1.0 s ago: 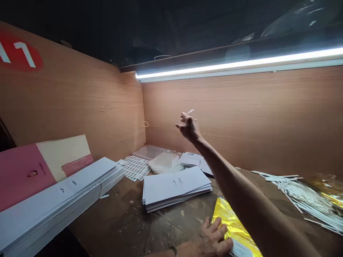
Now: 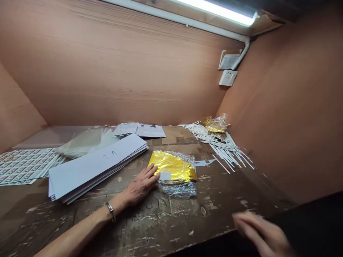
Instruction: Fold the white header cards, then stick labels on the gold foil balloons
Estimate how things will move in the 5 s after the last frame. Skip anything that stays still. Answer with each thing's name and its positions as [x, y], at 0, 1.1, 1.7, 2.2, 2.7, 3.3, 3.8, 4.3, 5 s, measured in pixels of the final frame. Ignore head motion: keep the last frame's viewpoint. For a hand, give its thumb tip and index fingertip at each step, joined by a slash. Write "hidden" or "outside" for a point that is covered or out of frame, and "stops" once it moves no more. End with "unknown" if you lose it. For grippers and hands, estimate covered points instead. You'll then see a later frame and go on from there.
stack of gold foil balloons: [173, 168] [171, 164] [161, 161] [168, 161] [175, 180] [174, 182] [175, 176] [180, 186] [171, 169]
clear plastic bag: [176, 180] [174, 165] [165, 162] [174, 148] [167, 170] [176, 176] [175, 167] [178, 176] [174, 184]
left hand: [154, 183]/[161, 175] [168, 165]/[163, 171] [172, 171]/[174, 162] [182, 131]/[171, 136] [181, 190]/[177, 170] [160, 170]/[158, 163] [143, 148]/[141, 153] [166, 145]/[162, 151] unknown
right hand: [227, 213]/[221, 209] [186, 168]/[183, 173] [177, 159]/[177, 160] [187, 160]/[186, 158] [189, 165]/[191, 165] [196, 170]/[198, 172] [199, 161]/[201, 164] [172, 157]/[171, 155] [194, 205]/[190, 207]

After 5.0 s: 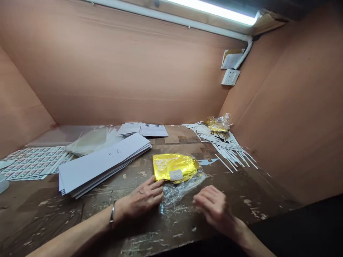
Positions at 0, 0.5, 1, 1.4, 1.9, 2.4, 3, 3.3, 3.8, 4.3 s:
clear plastic bag: [178, 182] [176, 186] [182, 185] [179, 183] [181, 181] [182, 170] [175, 169] [173, 168] [174, 166] [182, 144]
right hand: [198, 203]/[194, 205] [208, 186]/[203, 188] [209, 186]/[204, 184] [195, 185]/[192, 182] [203, 173]/[202, 175] [206, 164]/[205, 163] [182, 164]/[180, 168] [183, 165]/[182, 169] [187, 162]/[186, 167] [205, 115]/[199, 119]

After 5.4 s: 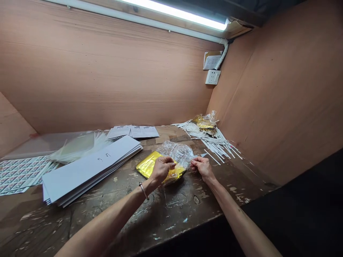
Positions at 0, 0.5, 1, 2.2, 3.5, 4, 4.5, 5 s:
stack of gold foil balloons: [158, 168] [162, 170] [161, 175] [159, 172] [152, 188] [155, 184] [155, 183] [153, 186]
clear plastic bag: [174, 158] [170, 154] [161, 159] [158, 162] [149, 180] [153, 173] [152, 173] [154, 168]
left hand: [175, 165]/[175, 168] [180, 155]/[179, 159] [183, 172]/[180, 163] [158, 161]/[161, 162] [162, 149]/[162, 149] [157, 145]/[157, 146] [143, 145]/[143, 146] [157, 183]/[158, 174]
right hand: [191, 159]/[193, 163] [183, 169]/[181, 165] [184, 161]/[182, 164] [176, 165]/[176, 153] [154, 175]/[154, 172] [143, 182]/[154, 186] [163, 190]/[172, 190] [155, 180]/[157, 184]

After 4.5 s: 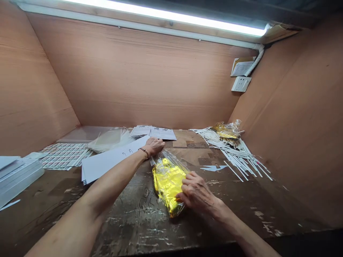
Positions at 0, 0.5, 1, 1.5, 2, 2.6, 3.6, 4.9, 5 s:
stack of gold foil balloons: [170, 186] [170, 188] [173, 192] [184, 182] [185, 178] [175, 183] [174, 194] [186, 183] [178, 187]
clear plastic bag: [169, 175] [173, 171] [170, 180] [182, 177] [183, 174] [171, 178] [169, 185] [182, 182] [178, 177]
left hand: [162, 146]/[162, 147] [176, 187]/[176, 177] [161, 150]/[154, 155] [158, 174]/[151, 173] [168, 178]/[162, 176] [151, 183]/[149, 188] [159, 204]/[164, 186] [155, 179]/[155, 187] [158, 172]/[153, 181]
right hand: [179, 194]/[188, 197] [172, 183]/[173, 187] [172, 202]/[185, 204] [198, 180]/[203, 179] [169, 197]/[176, 191] [179, 191]/[184, 192] [175, 184]/[177, 188] [191, 168]/[185, 158] [175, 177]/[171, 178]

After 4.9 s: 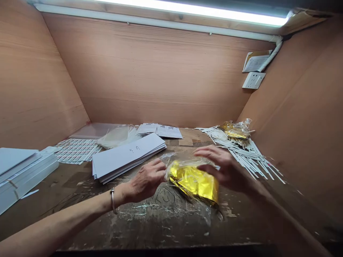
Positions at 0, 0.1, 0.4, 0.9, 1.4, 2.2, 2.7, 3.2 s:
stack of gold foil balloons: [194, 183] [187, 186] [195, 185] [202, 186] [197, 191] [193, 190] [194, 191] [198, 189]
clear plastic bag: [190, 181] [187, 176] [188, 175] [194, 174] [194, 179] [177, 211] [177, 220] [186, 215]
left hand: [162, 177]/[163, 185] [166, 171]/[161, 179] [160, 151]/[160, 161] [176, 149]/[171, 159] [189, 147]/[183, 158] [167, 179]/[167, 176] [167, 169]/[163, 177] [177, 193]/[171, 188]
right hand: [200, 168]/[194, 157] [184, 176]/[179, 177] [168, 226]/[178, 219] [180, 183]/[175, 173] [198, 170]/[200, 154] [190, 216]/[186, 217] [188, 217]/[182, 217] [181, 206]/[178, 184]

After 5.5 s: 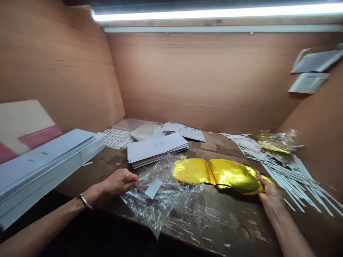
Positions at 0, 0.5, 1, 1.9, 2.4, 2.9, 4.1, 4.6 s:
stack of gold foil balloons: hidden hidden [201, 172] [203, 174] [205, 171] [203, 165] [190, 165] [191, 165]

